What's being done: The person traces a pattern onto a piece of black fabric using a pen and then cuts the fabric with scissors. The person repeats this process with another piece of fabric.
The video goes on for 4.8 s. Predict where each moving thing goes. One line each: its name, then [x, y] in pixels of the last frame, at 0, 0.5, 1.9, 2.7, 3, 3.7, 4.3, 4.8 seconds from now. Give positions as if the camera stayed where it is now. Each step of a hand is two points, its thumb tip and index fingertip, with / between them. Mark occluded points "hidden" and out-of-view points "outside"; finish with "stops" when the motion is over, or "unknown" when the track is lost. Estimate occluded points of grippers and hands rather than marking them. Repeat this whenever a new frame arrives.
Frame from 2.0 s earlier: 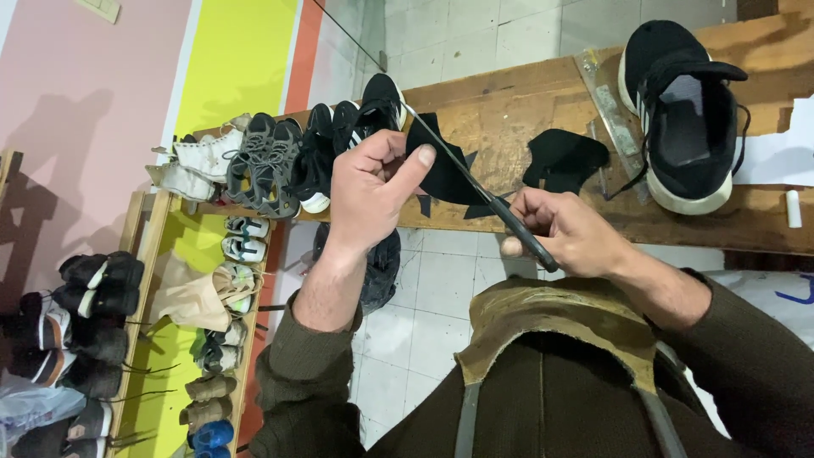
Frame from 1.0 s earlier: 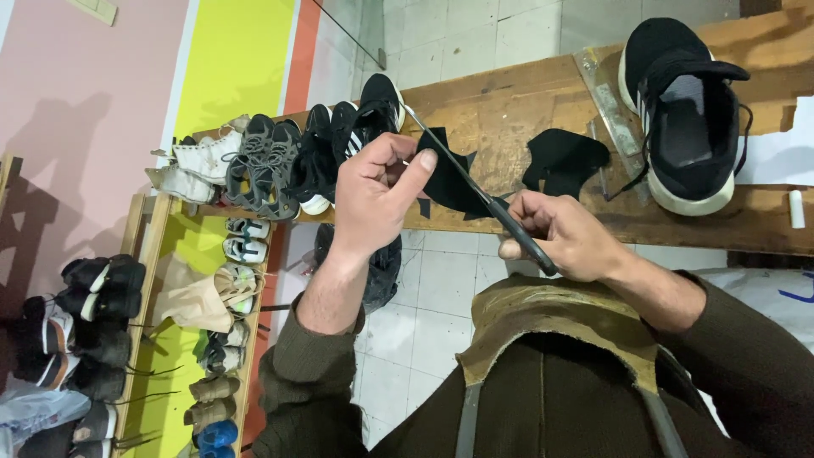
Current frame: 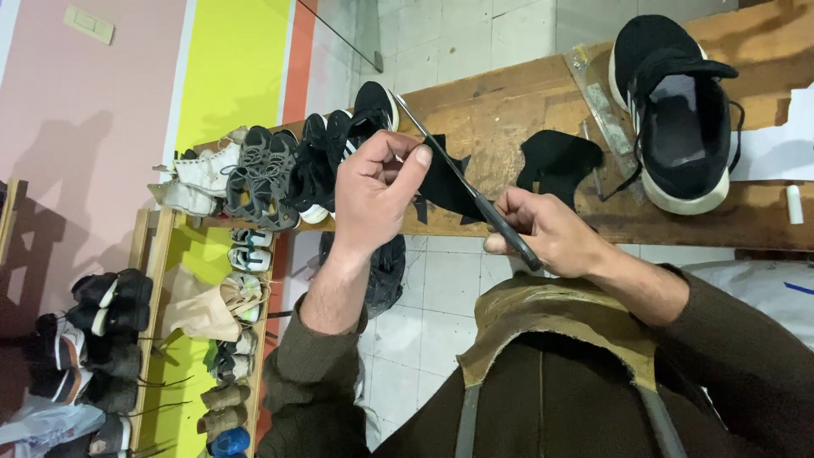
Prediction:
red and grey handled scissors: [476, 196] [478, 186] [480, 123] [470, 133] stops
clear ballpoint pen: [591, 160] [591, 160] [591, 160] [591, 160] [591, 160] [608, 166] [513, 215] [434, 193]
half-moon black fabric template: [444, 179] [449, 165] [417, 230] [437, 230] [446, 230] [436, 227] [429, 224] [365, 235]
half-moon black fabric scrap: [476, 212] [476, 212] [476, 212] [476, 212] [476, 212] [485, 206] [450, 215] [390, 224]
half-moon dark grey fabric scrap: hidden hidden [459, 177] [459, 177] [459, 177] [459, 177] [459, 177] [440, 161]
left hand: [419, 153]/[422, 155] [427, 136]/[429, 139] [402, 222]/[407, 221] [414, 203]/[444, 215] [438, 225]/[453, 207] [475, 217]/[467, 203] [444, 225]/[436, 221] [379, 228]/[380, 224]
right hand: [483, 248]/[501, 236] [485, 228]/[506, 223] [498, 133]/[512, 139] [432, 225]/[431, 219] [490, 215]/[497, 211] [613, 213]/[628, 199] [505, 218]/[498, 212] [433, 198]/[428, 178]

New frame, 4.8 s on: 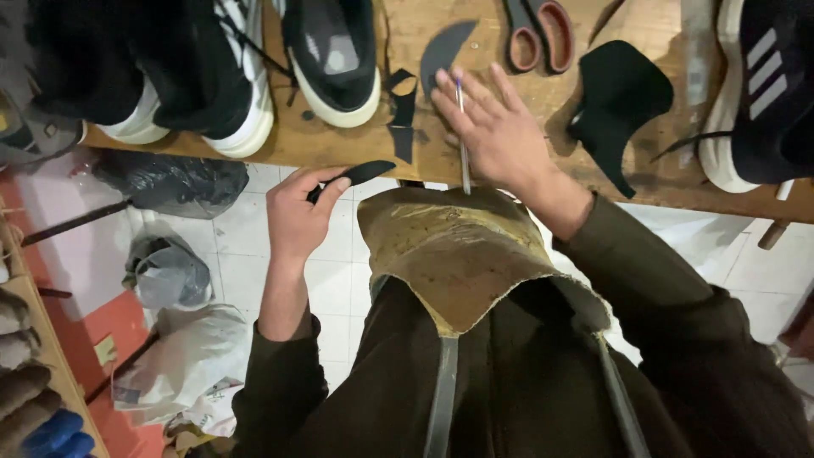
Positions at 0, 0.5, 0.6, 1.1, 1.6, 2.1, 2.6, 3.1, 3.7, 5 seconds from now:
clear ballpoint pen: [462, 134] [480, 167] [490, 156] [543, 179] [598, 189] [623, 143] [588, 200] [632, 245] [641, 183] [666, 175]
half-moon black fabric template: [318, 192] [369, 172] [376, 162] [375, 195] [435, 194] [441, 201] [438, 185] [484, 214] [564, 160] [589, 160]
large irregular black fabric piece: [619, 102] [619, 102] [619, 102] [619, 102] [594, 102] [592, 107] [566, 137] [551, 126] stops
half-moon black fabric scrap: [364, 172] [423, 162] [429, 151] [446, 97] stops
half-moon dark grey fabric scrap: [441, 52] [427, 18] [427, 18] [427, 18] [427, 18] [427, 18] [427, 18] [427, 18] [427, 18] hidden
left hand: [345, 180]/[344, 171] [398, 163]/[396, 156] [403, 157]/[401, 149] [368, 190]/[379, 160] [430, 184]/[433, 166] [423, 197]/[428, 178] [422, 181]/[422, 166] [471, 207]/[478, 182] [536, 155]/[547, 126] [546, 156]/[569, 148]
right hand: [444, 133]/[432, 90] [447, 166]/[455, 131] [456, 154]/[467, 125] [509, 164]/[525, 146] [557, 179]/[579, 152] [610, 133]/[614, 97] [577, 192]/[599, 154] [585, 214]/[614, 203] [598, 159]/[619, 158] [615, 169]/[630, 152]

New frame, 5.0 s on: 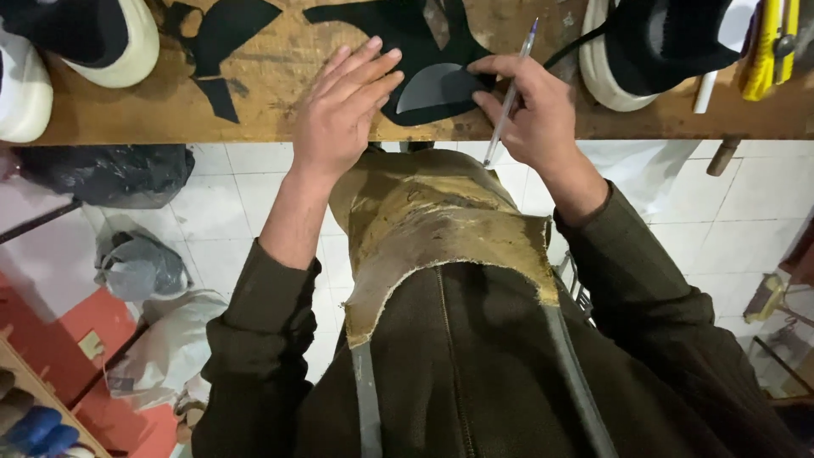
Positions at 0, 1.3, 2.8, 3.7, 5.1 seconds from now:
clear ballpoint pen: [510, 93] [508, 92] [522, 95] [520, 89] [544, 79]
left hand: [382, 88]/[403, 73] [381, 88]/[403, 73] [442, 132]/[463, 93] [500, 160]/[470, 87] [452, 129]/[456, 89]
right hand: [475, 95]/[479, 69] [470, 97]/[479, 70] [483, 88]/[503, 65] [478, 87]/[500, 61] [483, 83]/[483, 69]

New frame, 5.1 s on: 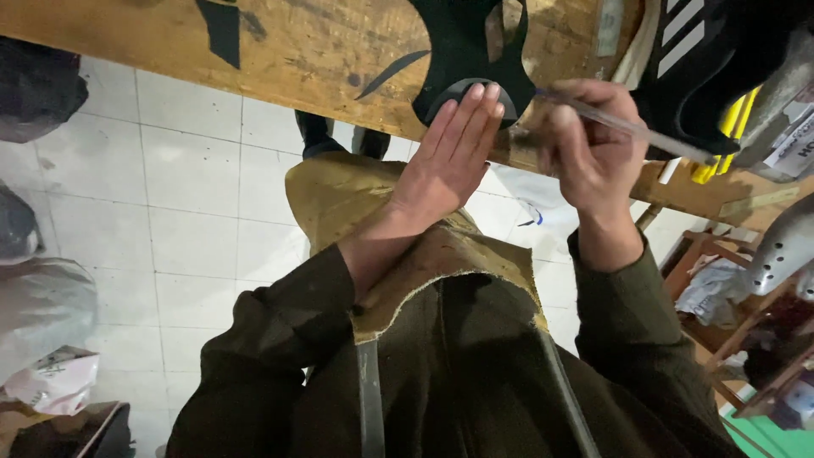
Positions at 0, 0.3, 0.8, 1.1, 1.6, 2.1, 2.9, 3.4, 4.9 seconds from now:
clear ballpoint pen: [623, 125] [546, 104] [503, 95] [503, 97] [491, 114] [488, 121] [498, 112] [515, 106] [529, 106]
left hand: [482, 144]/[500, 106] [477, 150]/[492, 119] [475, 151]/[485, 124] [473, 149]/[484, 121] [470, 154]/[483, 126] [479, 145]/[494, 109] [469, 150]/[478, 120] [474, 151]/[485, 116] [469, 148]/[490, 114]
right hand: [561, 111]/[559, 97] [487, 97]/[480, 90] [455, 94]/[461, 87] [454, 96]/[460, 86] [442, 109]/[448, 102] [439, 116]/[444, 113] [452, 103]/[459, 99] [470, 90]/[476, 88] [481, 83]/[490, 84]

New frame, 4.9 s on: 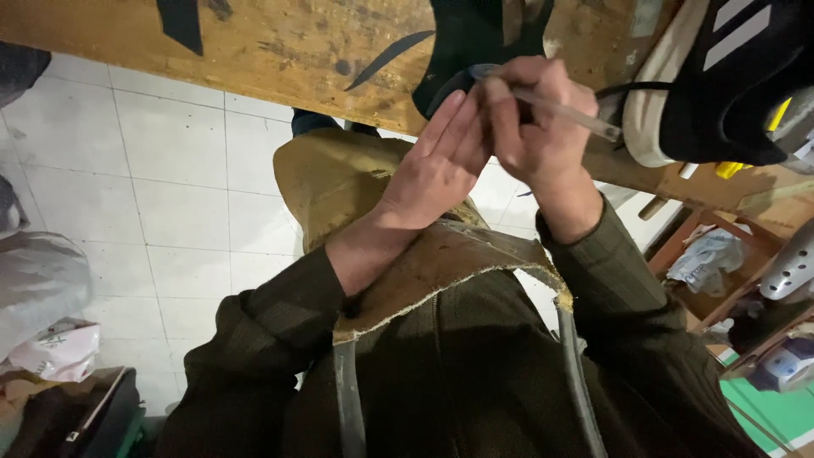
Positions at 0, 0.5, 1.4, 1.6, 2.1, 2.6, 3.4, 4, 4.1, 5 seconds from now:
clear ballpoint pen: [549, 106] [561, 103] [593, 100] [591, 97] [592, 121] [588, 120] [590, 156] [592, 157] [595, 158] [595, 150]
half-moon black fabric template: [471, 80] [474, 81] [480, 83] [483, 84] [488, 86] stops
left hand: [476, 144]/[501, 106] [487, 144]/[504, 103] [495, 143]/[518, 101] [499, 144]/[523, 101] [494, 140]/[521, 100] [495, 140]/[522, 100] [489, 137]/[525, 105] [486, 131]/[527, 102] [483, 129]/[527, 103] [491, 131]/[529, 103]
right hand: [494, 76]/[504, 77] [512, 74]/[517, 73] [544, 73]/[552, 73] [543, 71]/[552, 72] [552, 90]/[558, 90] [550, 89]/[552, 87] [560, 123]/[566, 123] [564, 123]/[573, 129] [567, 126]/[572, 132] [567, 119]/[570, 120]

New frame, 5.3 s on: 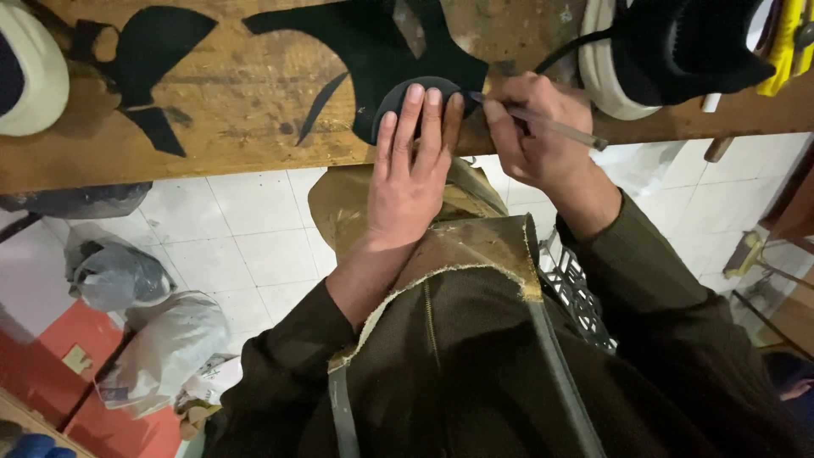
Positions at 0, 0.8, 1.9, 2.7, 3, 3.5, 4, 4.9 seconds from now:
clear ballpoint pen: [537, 120] [483, 91] [498, 174] [474, 172] [525, 242] [479, 187] [467, 183] [431, 194]
half-moon black fabric template: [418, 98] [402, 99] [421, 98] [432, 110] [444, 109] hidden hidden hidden
left hand: [438, 142]/[459, 101] [427, 147]/[450, 100] [428, 160]/[458, 107] [387, 105]/[441, 114] [394, 98]/[439, 108] [384, 103]/[427, 105] [389, 107]/[426, 102] [389, 118]/[397, 108]
right hand: [492, 101]/[500, 98] [430, 80]/[441, 74] [492, 160]/[478, 142] [494, 164]/[469, 146] [501, 221]/[496, 187] [442, 160]/[418, 171] [436, 153]/[436, 148] [403, 160]/[397, 159]

